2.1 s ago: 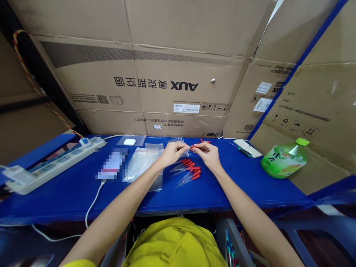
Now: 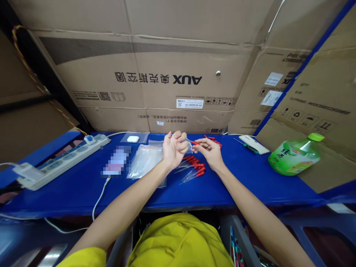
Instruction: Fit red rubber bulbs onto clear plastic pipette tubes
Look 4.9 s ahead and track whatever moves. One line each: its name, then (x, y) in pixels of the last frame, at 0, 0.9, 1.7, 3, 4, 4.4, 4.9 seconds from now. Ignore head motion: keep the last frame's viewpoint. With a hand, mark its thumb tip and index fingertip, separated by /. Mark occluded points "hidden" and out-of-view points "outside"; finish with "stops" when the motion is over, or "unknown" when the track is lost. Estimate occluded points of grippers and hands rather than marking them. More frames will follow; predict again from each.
red rubber bulb: hidden hidden hidden hidden (213, 135) (196, 131) (188, 134)
left hand: (173, 129)/(176, 140) (173, 131)/(174, 141) (176, 134)/(177, 142) (184, 154)/(185, 154) (184, 142)/(188, 138) (184, 138)/(186, 140) (185, 135)/(188, 135)
right hand: (195, 146)/(195, 143) (192, 149)/(193, 149) (196, 145)/(195, 144) (210, 138)/(207, 136) (215, 136)/(214, 135) (197, 133)/(195, 131) (189, 135)/(190, 134)

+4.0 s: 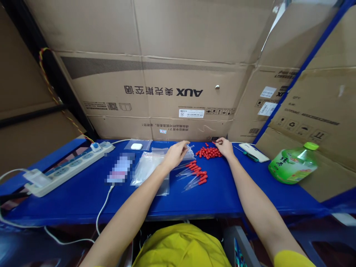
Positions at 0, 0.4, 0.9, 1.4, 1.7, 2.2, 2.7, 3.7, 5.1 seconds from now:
red rubber bulb: (214, 142) (198, 139) (191, 142) (191, 141) (191, 141) stops
left hand: (187, 150)/(191, 146) (187, 145)/(188, 147) (188, 143)/(191, 143) (189, 143)/(190, 142) (189, 143)/(190, 142) (189, 145)/(192, 144) stops
right hand: (216, 144)/(215, 142) (199, 141)/(198, 140) (192, 143)/(193, 142) (192, 143)/(194, 142) (193, 144)/(194, 142) (193, 145)/(193, 144) stops

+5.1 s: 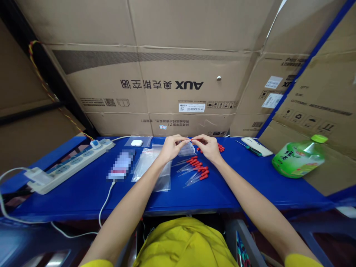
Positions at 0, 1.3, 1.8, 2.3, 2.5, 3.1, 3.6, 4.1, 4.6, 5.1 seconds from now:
red rubber bulb: (192, 139) (195, 137) (192, 139) (191, 140) (191, 141) (191, 140) (190, 141) (190, 142) (188, 142) (186, 145)
left hand: (189, 141)/(191, 141) (171, 126)/(181, 128) (168, 128)/(172, 138) (168, 128)/(172, 139) (169, 128)/(173, 140) (170, 129)/(173, 140) (170, 129)/(173, 140) (170, 130)/(174, 141) (165, 130)/(171, 139) (167, 130)/(170, 140)
right hand: (192, 141)/(192, 141) (193, 138)/(194, 137) (189, 142)/(189, 140) (189, 143)/(188, 143) (190, 143)/(188, 143) (190, 143)/(189, 143) (190, 144)/(188, 143) (189, 144)/(187, 144) (186, 147)/(185, 143) (187, 148)/(187, 153)

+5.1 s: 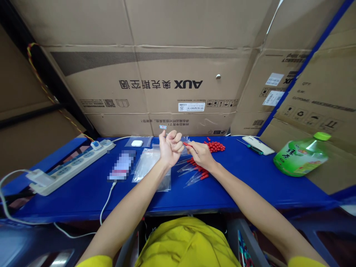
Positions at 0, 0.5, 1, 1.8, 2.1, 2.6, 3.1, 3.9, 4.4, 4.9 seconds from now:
red rubber bulb: (186, 145) (186, 145) (188, 147) (187, 142) (187, 143) (193, 149) (194, 154) stops
clear plastic pipette tube: (181, 143) (182, 144) (183, 146) (182, 141) (182, 142) (184, 151) (186, 156) (186, 159) (185, 156) (185, 156)
left hand: (167, 130)/(170, 140) (168, 131)/(171, 141) (167, 130)/(171, 142) (166, 128)/(171, 141) (169, 131)/(171, 143) (169, 134)/(172, 139) (187, 151)/(186, 153) (185, 157)/(186, 157) (182, 148)/(182, 149) (183, 145)/(183, 146)
right hand: (187, 148)/(188, 153) (186, 148)/(186, 153) (187, 147)/(186, 154) (188, 146)/(187, 144) (188, 146)/(187, 148) (193, 150)/(192, 150) (196, 154)/(195, 154) (196, 156)/(196, 156) (196, 154)/(198, 155) (193, 153)/(196, 155)

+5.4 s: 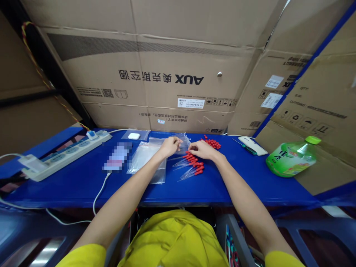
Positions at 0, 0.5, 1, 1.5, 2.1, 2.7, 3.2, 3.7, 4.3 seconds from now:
clear plastic pipette tube: hidden hidden hidden hidden hidden (182, 144) (182, 141) (178, 135) (176, 136)
left hand: (178, 142)/(182, 144) (183, 148)/(181, 149) (182, 152)/(182, 151) (182, 148)/(181, 147) (186, 142)/(185, 146) (185, 143)/(185, 143) (188, 140)/(185, 141) (179, 128)/(177, 132) (165, 121)/(172, 135)
right hand: (191, 152)/(189, 153) (192, 153)/(189, 154) (193, 153)/(190, 155) (194, 152)/(193, 153) (210, 133)/(209, 133) (223, 143)/(217, 140) stops

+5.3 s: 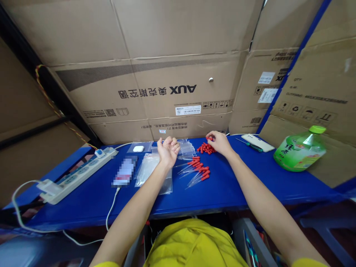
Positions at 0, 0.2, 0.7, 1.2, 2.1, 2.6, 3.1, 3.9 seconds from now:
red rubber bulb: (210, 138) (191, 142) (187, 144) stops
right hand: (209, 141)/(206, 138) (190, 145)/(188, 143) (185, 146)/(185, 145) (184, 147)/(186, 146) (183, 149)/(183, 150) (187, 148)/(185, 150) stops

